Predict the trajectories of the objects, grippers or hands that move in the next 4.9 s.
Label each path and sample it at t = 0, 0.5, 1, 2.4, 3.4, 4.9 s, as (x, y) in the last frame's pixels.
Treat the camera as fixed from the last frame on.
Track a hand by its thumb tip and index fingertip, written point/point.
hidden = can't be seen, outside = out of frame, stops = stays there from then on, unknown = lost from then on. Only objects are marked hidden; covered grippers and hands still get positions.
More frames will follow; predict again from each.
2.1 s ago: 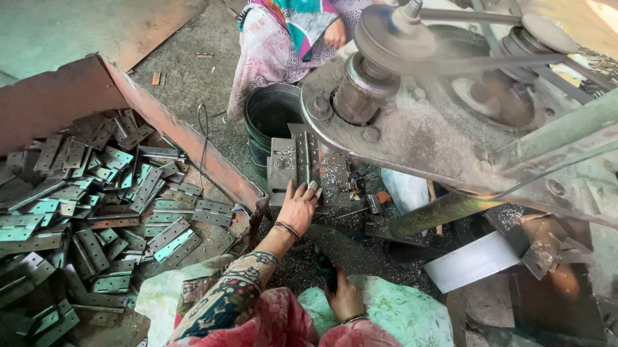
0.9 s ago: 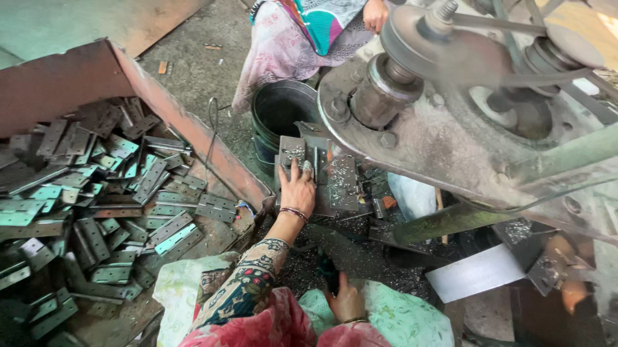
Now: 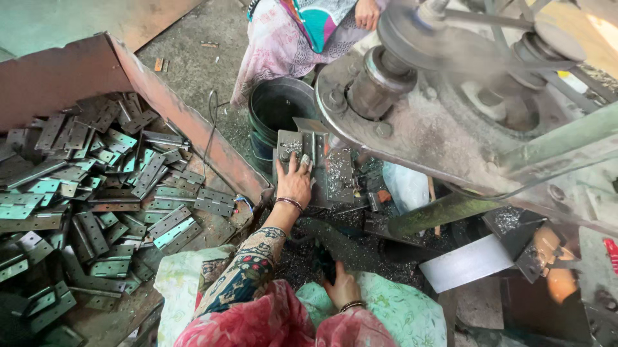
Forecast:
steel butt hinge: (314, 154) (315, 164) (315, 170) (315, 183) (343, 207) (318, 176)
drill press lever with teal-wrapped grip: (327, 265) (338, 252) (341, 259) (339, 257) hidden (333, 262)
left hand: (308, 182)/(308, 167) (317, 215)/(318, 199) (320, 198)/(312, 179) (325, 208)/(309, 204) (320, 210)/(326, 201) (319, 199)/(313, 189)
right hand: (325, 279)/(338, 262) (337, 267)/(348, 252) (340, 273)/(350, 252) (339, 272)/(348, 258) (347, 234)/(362, 215) (335, 286)/(345, 262)

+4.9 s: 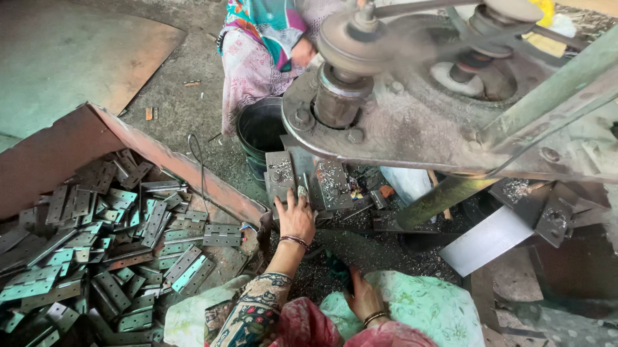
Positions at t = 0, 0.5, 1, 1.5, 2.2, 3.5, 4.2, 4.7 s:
steel butt hinge: (307, 190) (304, 179) (303, 179) (305, 176) (304, 174) (305, 163) stops
steel butt hinge: (193, 275) (193, 275) (193, 275) (193, 275) (193, 275) (193, 275) (175, 278) (158, 262)
drill press lever with teal-wrapped grip: (340, 272) (339, 271) (344, 272) (345, 271) (344, 269) (352, 260) (353, 260) (346, 261)
left hand: (311, 213)/(304, 204) (305, 203)/(302, 196) (303, 197)/(299, 192) (309, 203)/(301, 196) (310, 204)/(302, 198) (210, 265)/(192, 251) (207, 271)/(197, 259) (206, 241)/(189, 229)
right hand: (346, 295)/(352, 269) (341, 291)/(351, 270) (348, 289)/(355, 266) (348, 287)/(356, 263) (349, 289)/(357, 264) (356, 277)/(365, 252) (351, 274)/(360, 248) (345, 276)/(353, 250)

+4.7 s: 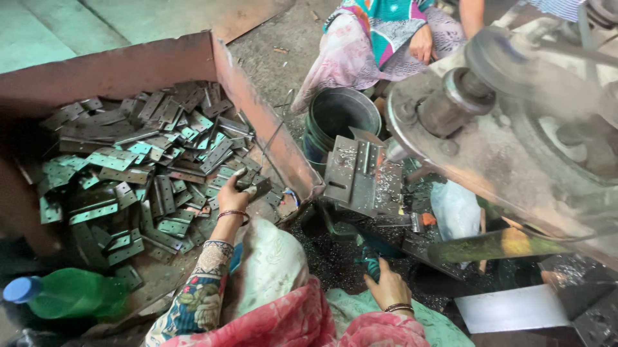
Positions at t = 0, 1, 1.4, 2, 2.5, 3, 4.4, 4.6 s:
steel butt hinge: (251, 185) (369, 178) (364, 161) (365, 157) stops
drill press lever with teal-wrapped grip: (371, 263) (354, 272) (358, 268) (362, 265) (354, 267) (359, 266) (353, 273) (355, 271)
left hand: (253, 190)/(243, 172) (349, 206)/(363, 192) (352, 198)/(358, 184) (354, 202)/(353, 194) (354, 195)/(352, 192) (357, 193)/(354, 191) (357, 183)/(358, 168) (358, 184)/(358, 166)
right hand: (365, 276)/(382, 256) (350, 285)/(365, 269) (354, 285)/(370, 266) (357, 275)/(375, 257) (350, 282)/(365, 271) (355, 281)/(370, 271) (348, 284)/(363, 273) (352, 284)/(367, 269)

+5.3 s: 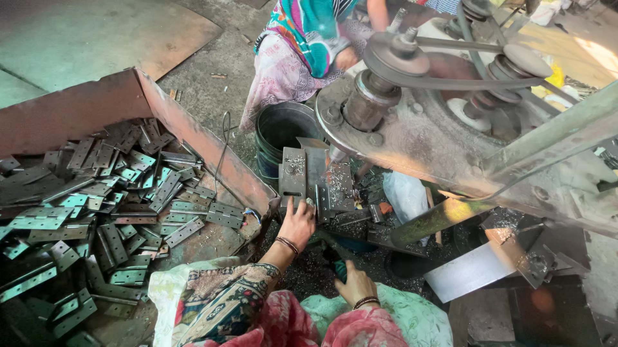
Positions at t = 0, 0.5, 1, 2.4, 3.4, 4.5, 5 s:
steel butt hinge: (314, 200) (338, 215) (317, 200) (319, 185) (317, 181) (315, 170) (316, 165)
drill press lever with teal-wrapped grip: (338, 266) hidden hidden (335, 278) (339, 265) (332, 269) (331, 273)
left hand: (308, 227)/(309, 216) (319, 206)/(325, 196) (315, 219)/(311, 204) (316, 198)/(313, 191) (319, 208)/(312, 204) (317, 202)/(311, 190) (318, 195)/(311, 188)
right hand: (337, 282)/(348, 264) (345, 230)/(356, 217) (324, 231)/(322, 208) (335, 292)/(346, 271) (339, 280)/(351, 273) (331, 285)/(343, 272) (330, 284)/(344, 271)

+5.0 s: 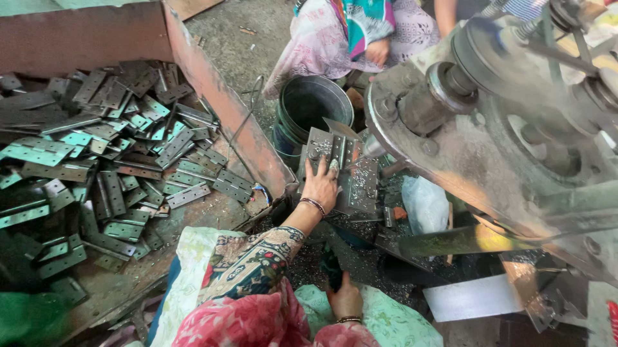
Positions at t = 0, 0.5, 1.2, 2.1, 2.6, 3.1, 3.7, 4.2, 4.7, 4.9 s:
steel butt hinge: (188, 195) (188, 195) (202, 189) (234, 169) (337, 193) (341, 180) (340, 177) (340, 174) (342, 165) (343, 161)
drill press lever with teal-wrapped grip: (331, 268) (356, 251) (363, 257) (350, 259) (345, 262) (341, 264) (331, 264) (336, 270) (342, 267) (332, 269)
left hand: (337, 188)/(331, 178) (296, 171)/(294, 157) (211, 192)/(212, 182) (229, 172)/(222, 150) (317, 204)/(331, 182) (331, 206)/(329, 196) (330, 201)/(328, 191) (331, 194)/(332, 183) (332, 182)/(333, 172) (333, 180)/(335, 168)
right hand: (328, 280)/(345, 269) (352, 267)/(366, 250) (359, 271)/(372, 252) (346, 272)/(362, 253) (340, 272)/(354, 255) (335, 277)/(350, 262) (326, 279)/(341, 270) (332, 285)/(348, 267) (336, 280)/(351, 265) (328, 283)/(345, 268)

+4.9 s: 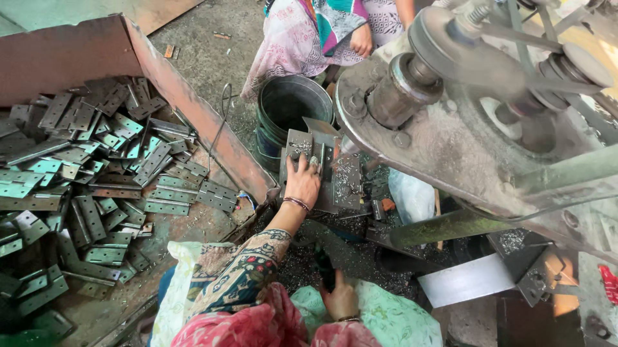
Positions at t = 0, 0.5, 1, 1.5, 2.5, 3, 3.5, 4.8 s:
steel butt hinge: (323, 162) (323, 158) (321, 165) (320, 193) (321, 194) (319, 183) (321, 177) (324, 155)
left hand: (316, 181)/(317, 169) (320, 186)/(317, 174) (315, 193)/(313, 178) (310, 219)/(310, 206) (312, 215)/(315, 195) (321, 205)/(313, 195) (318, 198)/(316, 182) (321, 186)/(317, 172)
right hand: (322, 285)/(338, 268) (324, 285)/(340, 269) (327, 279)/(341, 264) (330, 276)/(344, 260) (324, 230)/(325, 208) (330, 289)/(343, 260) (330, 285)/(343, 261) (324, 283)/(340, 265)

